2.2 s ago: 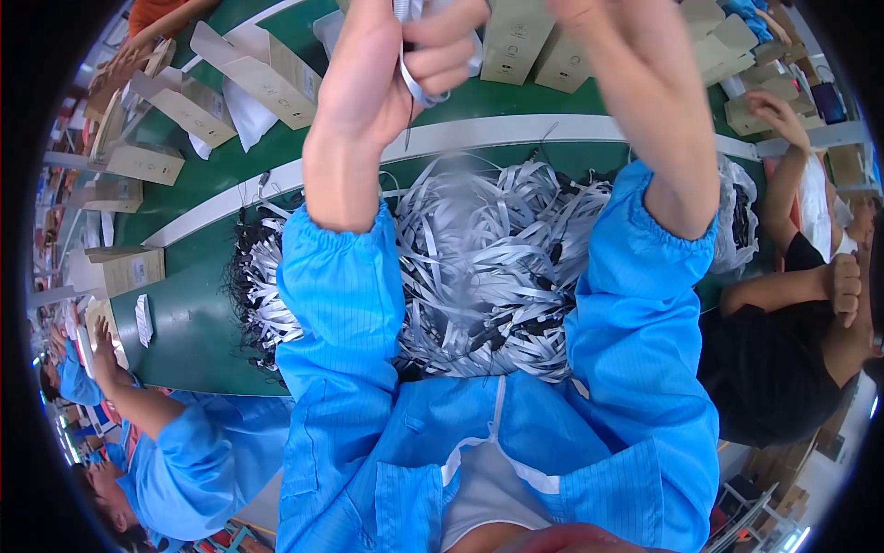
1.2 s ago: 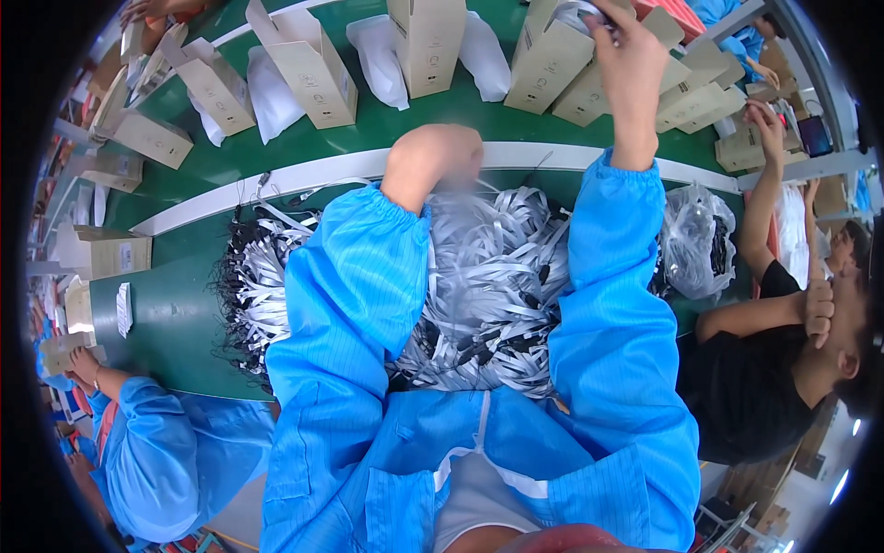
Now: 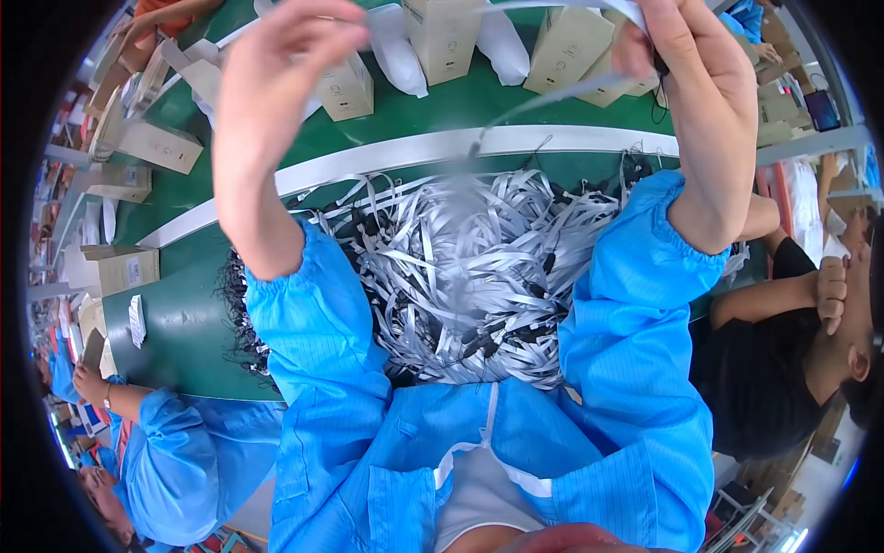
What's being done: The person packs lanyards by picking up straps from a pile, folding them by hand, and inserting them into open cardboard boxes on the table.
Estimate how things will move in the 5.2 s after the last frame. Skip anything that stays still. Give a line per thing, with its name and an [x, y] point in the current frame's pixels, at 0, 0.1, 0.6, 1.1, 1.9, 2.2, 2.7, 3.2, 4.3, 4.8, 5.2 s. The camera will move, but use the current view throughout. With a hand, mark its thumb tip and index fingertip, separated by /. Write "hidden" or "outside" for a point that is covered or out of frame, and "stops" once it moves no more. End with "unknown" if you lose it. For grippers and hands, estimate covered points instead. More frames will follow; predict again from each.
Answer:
silver lanyard: [608, 35] [618, 40] [564, 70] [520, 57] outside hidden hidden hidden hidden hidden hidden
bundle of silver lanyards: hidden hidden hidden hidden hidden hidden hidden hidden [613, 320] [511, 276] [511, 276]
left hand: [351, 33]/[350, 1] [452, 75]/[461, 31] [569, 101]/[573, 107] [489, 36]/[490, 37] [520, 150]/[502, 141] [534, 142]/[513, 132] [505, 136]/[482, 126] [309, 338]/[307, 306] [357, 249]/[360, 228] [516, 156]/[502, 144] [485, 97]/[485, 90]
right hand: outside/[585, 12] outside outside [489, 90]/[502, 74] outside outside [662, 51]/[635, 62] [567, 378]/[576, 370] [622, 356]/[613, 334] [646, 178]/[663, 197] [501, 107]/[508, 60]

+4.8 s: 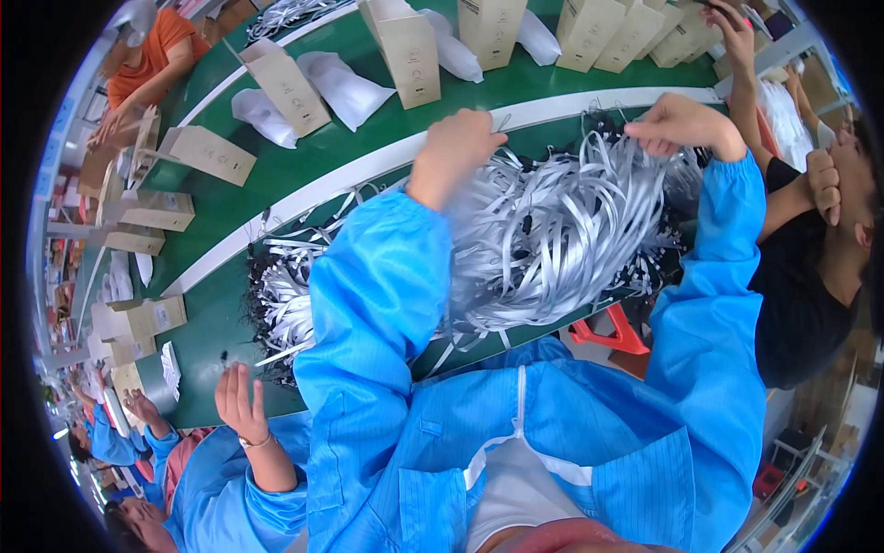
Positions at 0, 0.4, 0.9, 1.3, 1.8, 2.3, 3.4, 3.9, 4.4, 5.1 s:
silver lanyard: hidden [453, 98] [377, 91] [507, 63] [484, 6] [469, 18] [591, 25] [540, 5] hidden hidden
open cardboard box: [407, 55] [407, 55] [407, 55] [407, 55] [407, 55] [407, 55] [407, 55] [507, 56] [488, 62] [505, 56]
left hand: [501, 147]/[486, 140] [453, 95]/[452, 90] [65, 280]/[58, 276] [528, 92]/[467, 4] outside/[476, 30] outside [483, 59]/[428, 24] [508, 96]/[481, 44] [500, 89]/[457, 45] [501, 153]/[481, 153]
right hand: [622, 130]/[647, 145] [464, 96]/[463, 58] [440, 109]/[439, 116] outside outside [469, 37]/[476, 57] outside outside/[548, 2] outside/[500, 7] [522, 25]/[523, 13]

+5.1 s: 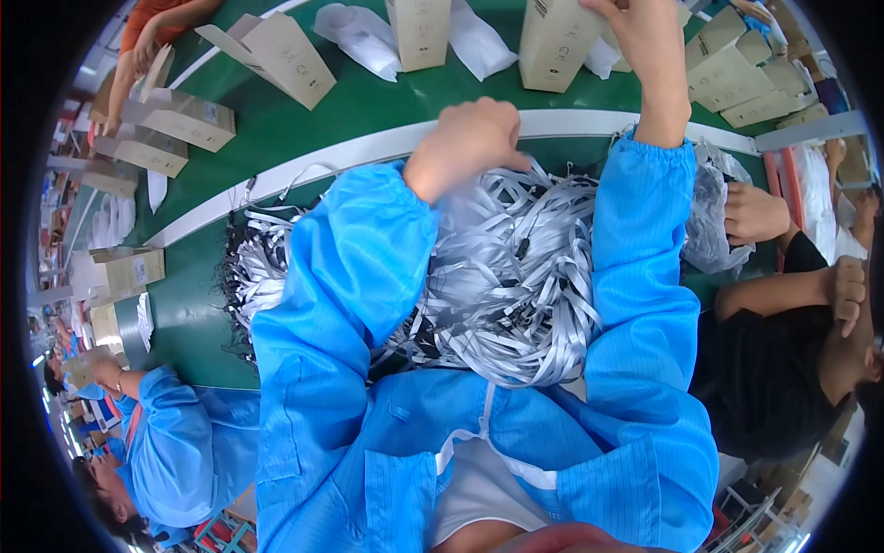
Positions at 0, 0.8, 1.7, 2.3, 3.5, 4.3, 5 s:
open cardboard box: [559, 41] [643, 45] stops
silver lanyard: hidden outside [622, 89] [523, 40] [668, 61] hidden hidden
open cardboard box: [418, 30] [418, 30] [418, 30] [418, 30] [556, 37] [537, 34] [581, 52]
right hand: [590, 6]/outside [417, 85]/[389, 111] outside outside/[539, 7] [771, 2]/outside outside outside

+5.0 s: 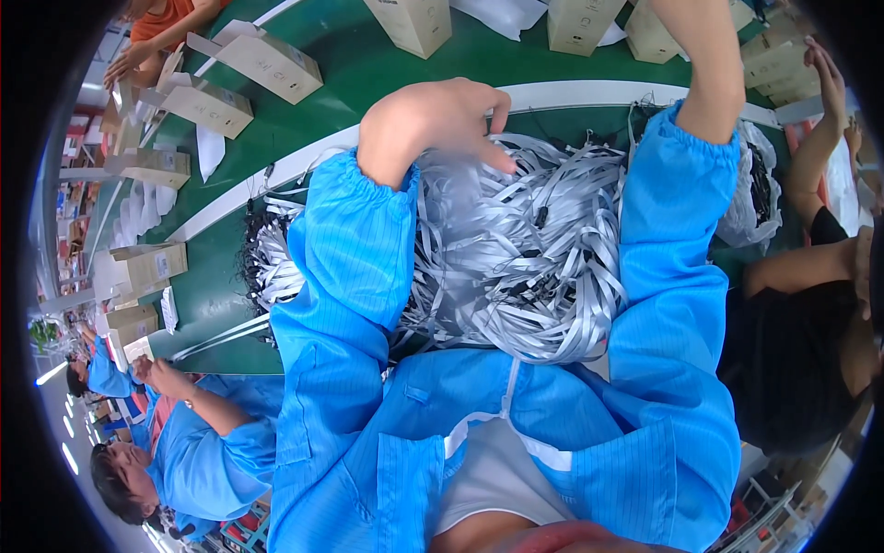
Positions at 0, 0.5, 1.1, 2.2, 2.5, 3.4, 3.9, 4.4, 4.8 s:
silver lanyard: hidden [545, 94] outside outside [602, 13] outside hidden hidden hidden
open cardboard box: [412, 21] [412, 21] [412, 21] [412, 21] [412, 21] [560, 26] [542, 26] [574, 10] [538, 30]
left hand: [502, 159]/[486, 132] [482, 49]/[482, 39] [532, 132]/[542, 121] outside [488, 2]/[445, 2] [553, 63]/outside [532, 60]/outside [513, 147]/[530, 121] outside
right hand: outside [448, 27]/[411, 26] unknown

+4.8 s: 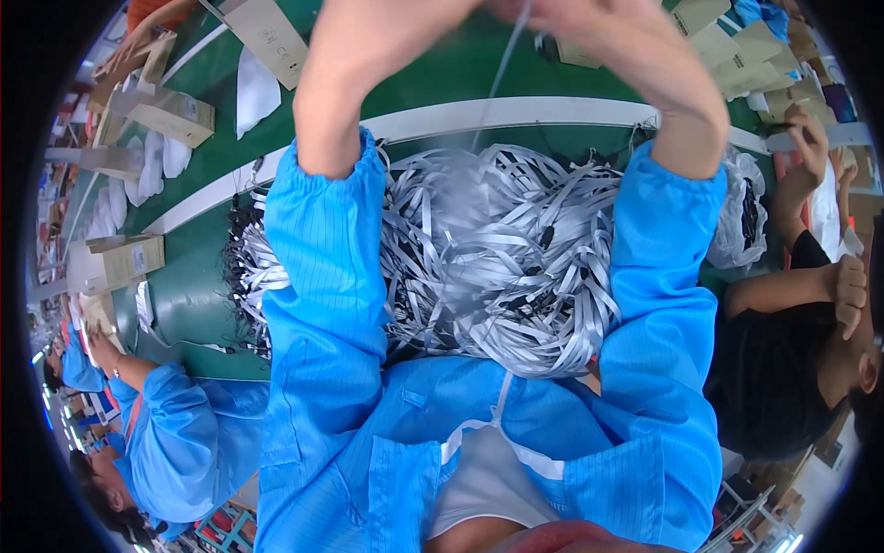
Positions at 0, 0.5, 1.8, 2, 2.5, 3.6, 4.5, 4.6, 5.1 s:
silver lanyard: [508, 48] [324, 39] [573, 16] [456, 53] outside [606, 45] [627, 52] [636, 44] [602, 2]
open cardboard box: [321, 17] [321, 17] [321, 17] [321, 17] [321, 17] [321, 17] outside outside [558, 44]
right hand: outside [391, 122]/[378, 114] unknown

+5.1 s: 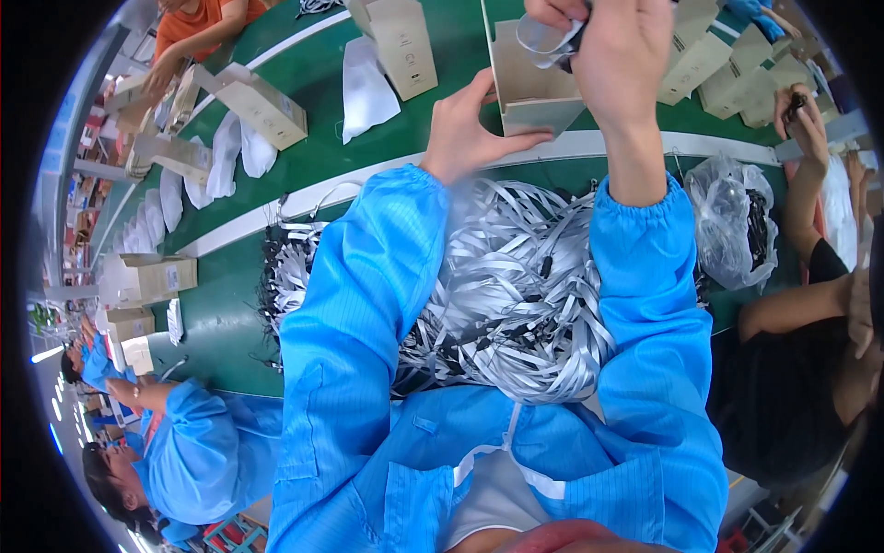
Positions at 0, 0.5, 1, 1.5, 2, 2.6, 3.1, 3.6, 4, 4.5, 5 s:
silver lanyard: [552, 41] [506, 36] [543, 29] [514, 45] [531, 35] hidden hidden hidden hidden hidden hidden
open cardboard box: [536, 80] [510, 90] [523, 89] [529, 88] [536, 89] [523, 91] [606, 64] [555, 53] [568, 33] stops
silver lanyard: hidden hidden hidden hidden hidden hidden hidden [489, 99] [268, 77] [571, 50] outside
left hand: [544, 140]/[516, 76] [538, 131]/[504, 75] [544, 132]/[509, 71] [545, 134]/[508, 67] [548, 141]/[514, 70] [546, 139]/[511, 70] [493, 152]/[499, 121] [474, 102]/[487, 92] [100, 115]/[89, 98] [629, 84]/outside outside
right hand: outside [511, 1]/[518, 32] [547, 34]/[557, 16] [546, 31]/[542, 11] [547, 55]/[551, 40] [519, 88]/[533, 62] [661, 24]/outside [543, 35]/[535, 2] [396, 94]/[398, 142] [565, 2]/[573, 20] outside

